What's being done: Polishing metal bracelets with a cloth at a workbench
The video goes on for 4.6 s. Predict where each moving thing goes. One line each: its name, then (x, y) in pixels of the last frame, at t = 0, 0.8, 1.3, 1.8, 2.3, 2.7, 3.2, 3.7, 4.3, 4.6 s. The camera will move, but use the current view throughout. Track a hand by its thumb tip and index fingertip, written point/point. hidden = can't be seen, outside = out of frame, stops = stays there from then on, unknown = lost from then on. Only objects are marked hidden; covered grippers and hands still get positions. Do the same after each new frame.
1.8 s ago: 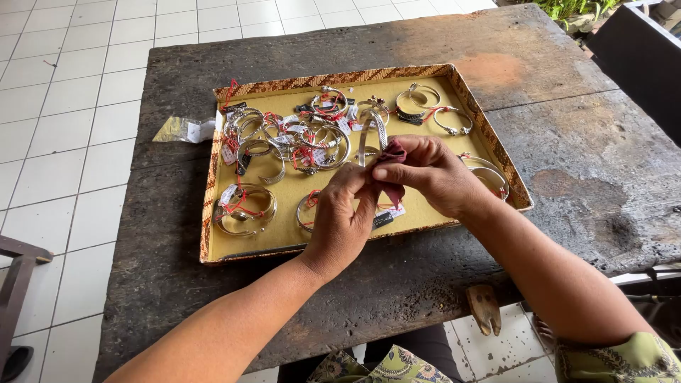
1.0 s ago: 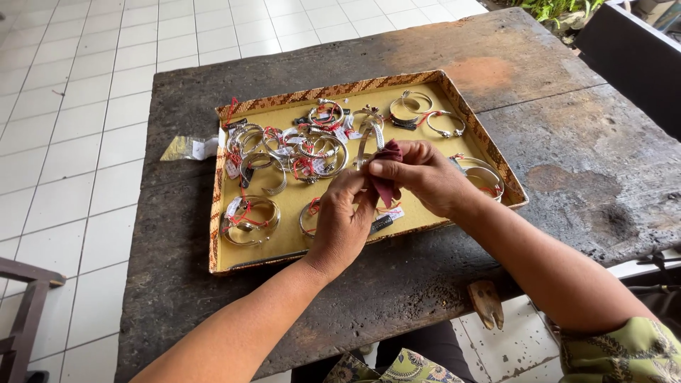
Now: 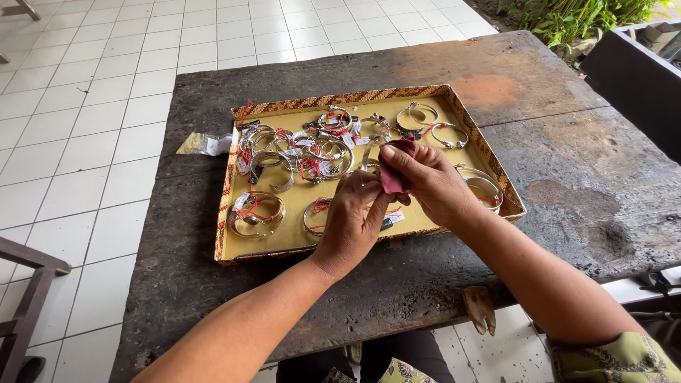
textured silver bracelet: (375, 165) (365, 154) (368, 156) (371, 160) (385, 185) (414, 193) (413, 194) (413, 195) (417, 189) (400, 197)
maroon polishing cloth: (396, 166) (384, 174) (378, 184) (394, 187) (423, 192) (413, 170) (406, 182) hidden hidden hidden
left hand: (395, 187)/(396, 200) (373, 177)/(381, 183) (379, 187)/(382, 195) (387, 197)/(389, 201) (365, 173)/(381, 159) (399, 185)/(409, 189) (402, 194)/(407, 205) (410, 200)/(411, 214) (405, 198)/(410, 210) (404, 201)/(407, 211)
right hand: (384, 150)/(388, 172) (391, 158)/(387, 150) (381, 163)/(379, 169) (382, 161)/(388, 177) (405, 162)/(423, 193) (395, 141)/(404, 173) (389, 154)/(397, 183) (396, 155)/(395, 174) (409, 158)/(386, 165) (396, 173)/(382, 176)

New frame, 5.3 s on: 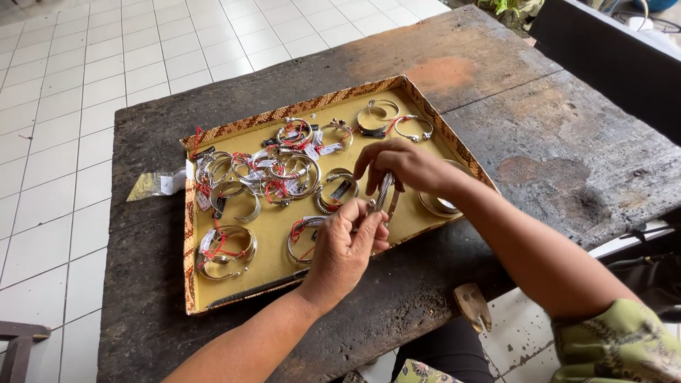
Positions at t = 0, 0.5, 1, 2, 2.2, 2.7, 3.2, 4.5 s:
textured silver bracelet: (386, 194) (383, 203) (376, 207) (376, 204) (365, 208) (359, 209) (361, 206) (359, 199)
left hand: (379, 212)/(387, 222) (383, 217)/(383, 225) (383, 219)/(384, 229) (377, 216)/(379, 224) (373, 214)/(375, 221) (368, 211)/(370, 219) (370, 212)/(372, 219) (365, 208)/(372, 215)
right hand: (379, 166)/(351, 174) (368, 179)/(342, 177) (366, 183)/(341, 190) (361, 174)/(338, 181) (361, 182)/(338, 187) (343, 180)/(353, 198) (345, 177)/(356, 193) (350, 180)/(333, 172)

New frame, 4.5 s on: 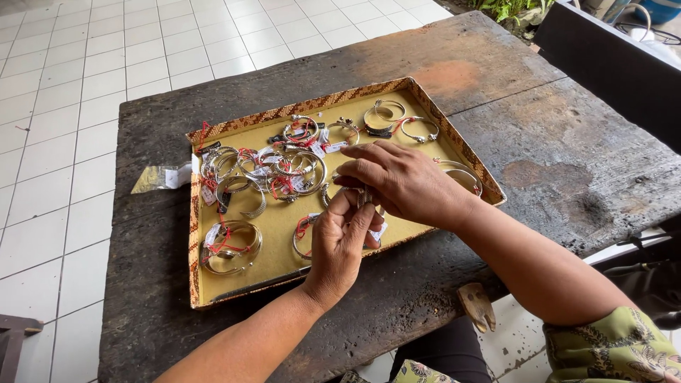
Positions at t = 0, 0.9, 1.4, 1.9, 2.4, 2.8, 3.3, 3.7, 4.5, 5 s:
textured silver bracelet: (364, 197) (371, 187) (388, 190) (371, 196) (374, 183) (381, 193) (381, 187) (381, 183) (378, 187) (375, 185)
maroon polishing cloth: hidden hidden (357, 175) (358, 173) (360, 171) (361, 169) (361, 170) (361, 171) (365, 151) (363, 151)
left hand: (370, 206)/(377, 214) (366, 200)/(373, 203) (392, 224)/(390, 231) (380, 210)/(381, 217) (373, 206)/(381, 212) (391, 222)/(391, 235) (369, 200)/(376, 211) (382, 210)/(388, 215) (386, 212)/(388, 206) (369, 207)/(382, 219)
right hand: (356, 177)/(340, 169) (358, 158)/(348, 151) (353, 177)/(342, 179) (349, 175)/(334, 169) (351, 161)/(345, 156) (356, 164)/(336, 166) (342, 185)/(331, 178) (354, 165)/(335, 162) (363, 149)/(345, 137) (362, 148)/(340, 135)

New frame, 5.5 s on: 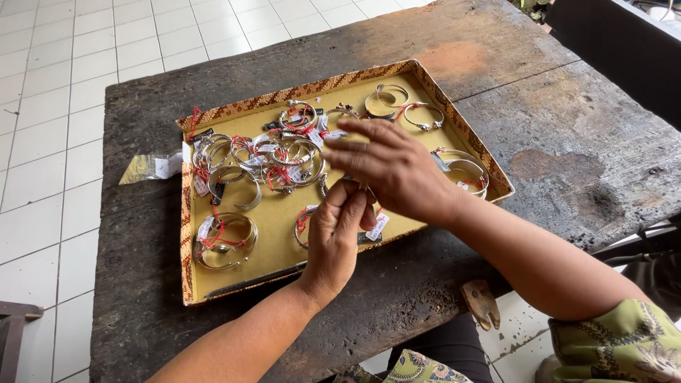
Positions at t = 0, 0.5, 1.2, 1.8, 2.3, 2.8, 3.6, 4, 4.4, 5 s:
textured silver bracelet: (365, 189) (375, 180) (369, 180) (364, 181) (372, 182) (449, 63) (377, 164) (383, 159) (390, 170) (377, 169)
maroon polishing cloth: hidden hidden hidden hidden (377, 157) (478, 65) (379, 138) (403, 116) (402, 124) (389, 129)
left hand: (361, 192)/(374, 205) (377, 196)/(383, 204) (361, 192)/(371, 212) (362, 188)/(375, 204) (349, 186)/(362, 201) (382, 200)/(383, 177) (362, 183)/(371, 178) (379, 188)/(385, 185) (349, 180)/(362, 177) (333, 177)/(350, 174)
right hand: (343, 165)/(319, 155) (363, 142)/(338, 135) (343, 180)/(316, 172) (352, 160)/(329, 149) (364, 168)/(341, 164) (482, 51)/(463, 33) (381, 118)/(356, 117) (404, 97)/(366, 98) (402, 98)/(370, 102) (388, 116)/(373, 113)

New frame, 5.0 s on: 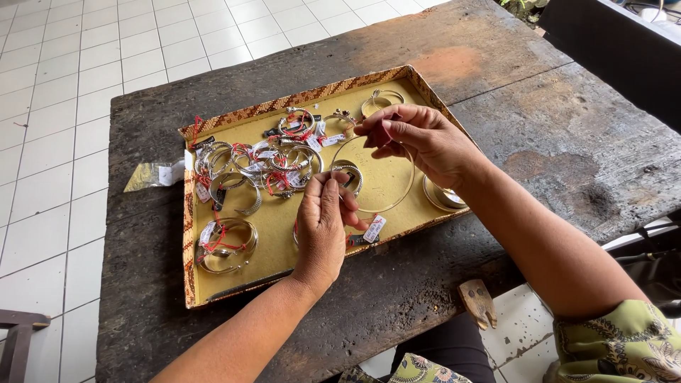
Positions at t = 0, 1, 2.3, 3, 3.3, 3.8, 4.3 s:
textured silver bracelet: (372, 173) (375, 179) (366, 185) (358, 190) (375, 178) (381, 175) (363, 176)
maroon polishing cloth: (383, 134) (365, 150) (362, 159) (370, 167) (366, 145) (368, 142) (357, 164)
left hand: (330, 182)/(346, 179) (345, 187)/(360, 197) (369, 206)/(373, 221) (361, 186)/(365, 192) (364, 190)/(368, 196) (371, 194)/(373, 201) (360, 190)/(364, 198)
right hand: (381, 122)/(367, 119) (369, 144)/(369, 141) (359, 156)/(346, 151) (336, 196)/(332, 173) (354, 147)/(352, 128) (356, 142)/(356, 130) (337, 182)/(337, 176)

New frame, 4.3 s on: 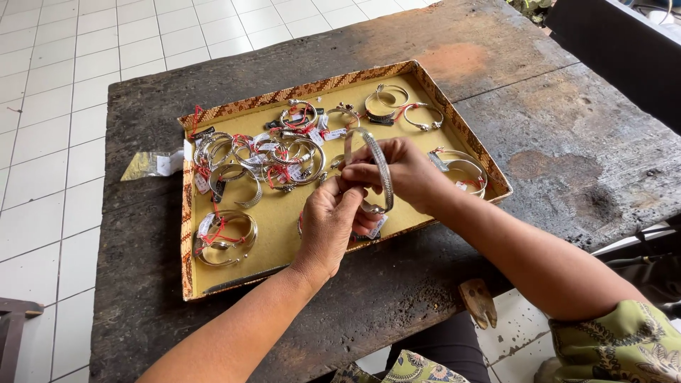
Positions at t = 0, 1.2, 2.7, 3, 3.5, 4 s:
textured silver bracelet: (369, 171) (371, 179) (386, 176) (379, 177) (371, 175) (370, 169)
maroon polishing cloth: (364, 160) (372, 156) (378, 143) (371, 148) (364, 158) (363, 161)
left hand: (366, 185)/(370, 194) (362, 193)/(374, 192) (374, 196)/(375, 213) (367, 188)/(376, 214) (362, 192)/(371, 211) (369, 189)/(368, 215)
right hand: (343, 177)/(343, 171) (340, 174)/(347, 174) (358, 151)/(368, 157) (354, 158)/(363, 163) (346, 174)/(353, 176) (346, 172)/(357, 177)

